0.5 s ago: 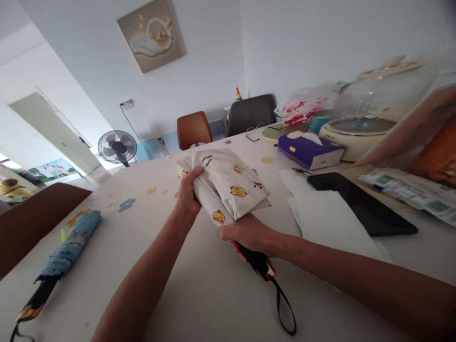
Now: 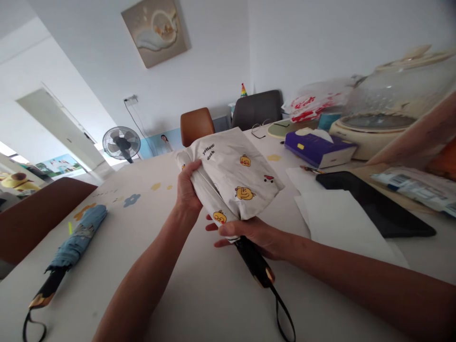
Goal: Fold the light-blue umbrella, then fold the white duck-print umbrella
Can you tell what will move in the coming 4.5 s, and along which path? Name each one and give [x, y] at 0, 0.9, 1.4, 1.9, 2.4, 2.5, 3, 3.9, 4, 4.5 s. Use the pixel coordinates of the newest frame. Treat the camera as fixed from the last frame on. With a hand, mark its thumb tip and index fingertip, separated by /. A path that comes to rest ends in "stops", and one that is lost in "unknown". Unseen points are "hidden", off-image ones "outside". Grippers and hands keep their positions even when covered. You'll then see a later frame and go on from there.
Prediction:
white duck-print umbrella: [228, 192] [229, 211] [235, 212] [235, 209] [225, 207] [224, 206] [220, 207] [226, 203] [230, 202] [233, 199]
left hand: [202, 161]/[207, 157] [194, 177]/[191, 174] [249, 190]/[261, 185] [238, 176]/[249, 174] [171, 217]/[178, 216] [173, 222]/[177, 223] [170, 214]/[167, 226] [193, 214]/[197, 210] [209, 209]/[209, 201] [217, 180]/[216, 178]
right hand: [220, 230]/[211, 209] [216, 230]/[219, 236] [216, 233]/[222, 232] [216, 233]/[219, 233] [216, 230]/[218, 231] [220, 213]/[219, 228] [222, 210]/[220, 231] [221, 223]/[229, 229] [222, 223]/[229, 232] [220, 237]/[217, 229]

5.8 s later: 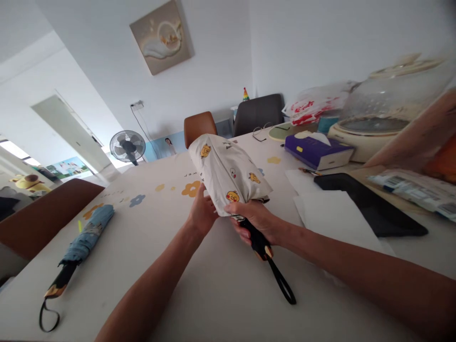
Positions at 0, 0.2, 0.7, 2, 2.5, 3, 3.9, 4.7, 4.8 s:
white duck-print umbrella: [232, 186] [235, 184] [235, 182] [218, 202] [218, 204] [221, 207] [218, 214] [227, 216] [227, 215]
right hand: [225, 207]/[236, 217] [229, 200]/[239, 213] [230, 195]/[240, 210] [214, 234]/[230, 244] [216, 234]/[230, 244] [219, 241]/[231, 250] [216, 244]/[224, 249] [214, 240]/[220, 241] [214, 240]/[219, 241]

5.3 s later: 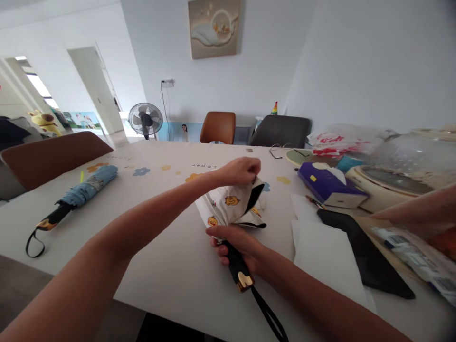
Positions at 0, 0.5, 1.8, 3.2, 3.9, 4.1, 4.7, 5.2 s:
white duck-print umbrella: [228, 211] [226, 208] [216, 206] [213, 207] [214, 208] [215, 208] [216, 208] [220, 206]
left hand: [247, 178]/[256, 179] [188, 197]/[197, 205] [178, 188]/[179, 184] [174, 181]/[171, 186] [177, 182]/[178, 189] [176, 180]/[176, 187] [186, 189]/[186, 191] [201, 191]/[200, 188]

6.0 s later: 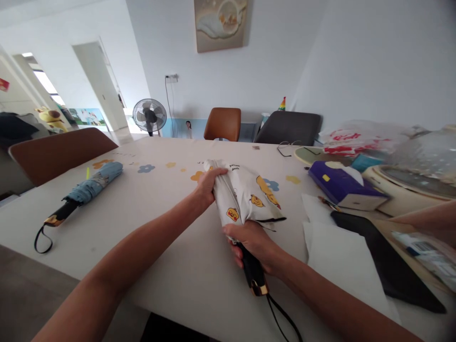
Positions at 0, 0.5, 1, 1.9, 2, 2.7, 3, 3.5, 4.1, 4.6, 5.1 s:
white duck-print umbrella: [239, 203] [236, 201] [235, 211] [239, 214] [239, 213] [222, 208] [222, 209] [221, 212] [221, 212] [219, 212] [233, 205]
left hand: [229, 170]/[225, 169] [227, 167]/[225, 163] [214, 175]/[209, 167] [264, 183]/[268, 191] [254, 172]/[263, 178] [176, 203]/[178, 209] [174, 204]/[171, 215] [174, 198]/[177, 195] [192, 189]/[193, 193] [184, 188]/[178, 193] [196, 192]/[196, 190]
right hand: [223, 230]/[231, 241] [223, 223]/[217, 216] [218, 223]/[221, 229] [218, 226]/[221, 230] [218, 225]/[220, 230] [224, 211]/[221, 230] [228, 208]/[221, 229] [216, 229]/[223, 235] [217, 229]/[222, 234] [217, 231]/[223, 235] [222, 223]/[229, 231]

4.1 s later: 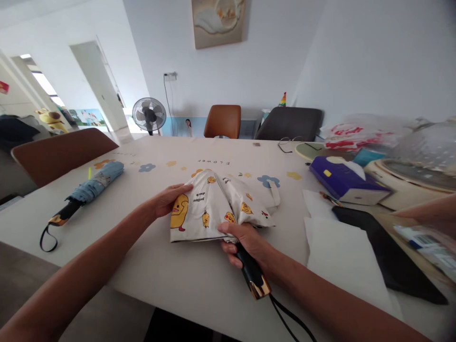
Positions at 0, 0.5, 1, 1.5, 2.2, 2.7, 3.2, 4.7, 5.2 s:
white duck-print umbrella: [222, 209] [220, 209] [234, 202] [245, 201] [239, 199] [234, 201] [235, 196] [230, 203] [229, 202]
left hand: [193, 186]/[194, 191] [185, 186]/[180, 191] [197, 190]/[197, 188] [234, 183]/[216, 165] [224, 167]/[238, 170] [223, 171]/[225, 171] [213, 169]/[222, 176] [211, 166]/[213, 167] [211, 168]/[215, 167]
right hand: [218, 225]/[223, 230] [218, 227]/[224, 231] [223, 219]/[230, 227] [222, 226]/[221, 224] [223, 230]/[231, 239] [221, 224]/[222, 234] [228, 219]/[235, 228] [224, 234]/[230, 237] [220, 229]/[213, 222]

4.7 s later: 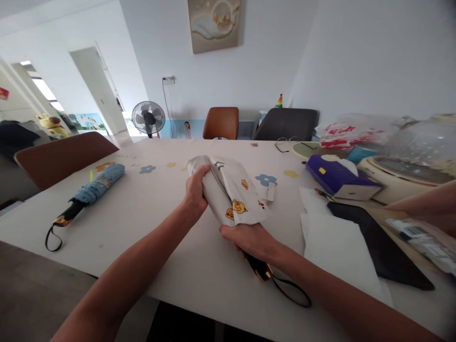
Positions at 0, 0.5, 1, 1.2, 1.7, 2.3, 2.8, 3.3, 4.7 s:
white duck-print umbrella: [228, 200] [227, 199] [234, 207] [239, 206] [239, 209] [242, 205] [225, 205] [219, 208] [212, 217]
left hand: [210, 166]/[212, 167] [210, 167]/[213, 167] [214, 176]/[210, 176] [209, 173]/[205, 165] [259, 199]/[272, 207] [258, 178]/[270, 184] [180, 209]/[183, 212] [177, 209]/[166, 216] [181, 177]/[178, 186]
right hand: [223, 230]/[229, 232] [219, 224]/[213, 219] [220, 223]/[222, 226] [220, 223]/[222, 226] [219, 223]/[223, 223] [220, 221]/[220, 224] [220, 225]/[218, 222] [228, 215]/[227, 222] [214, 237]/[220, 239]

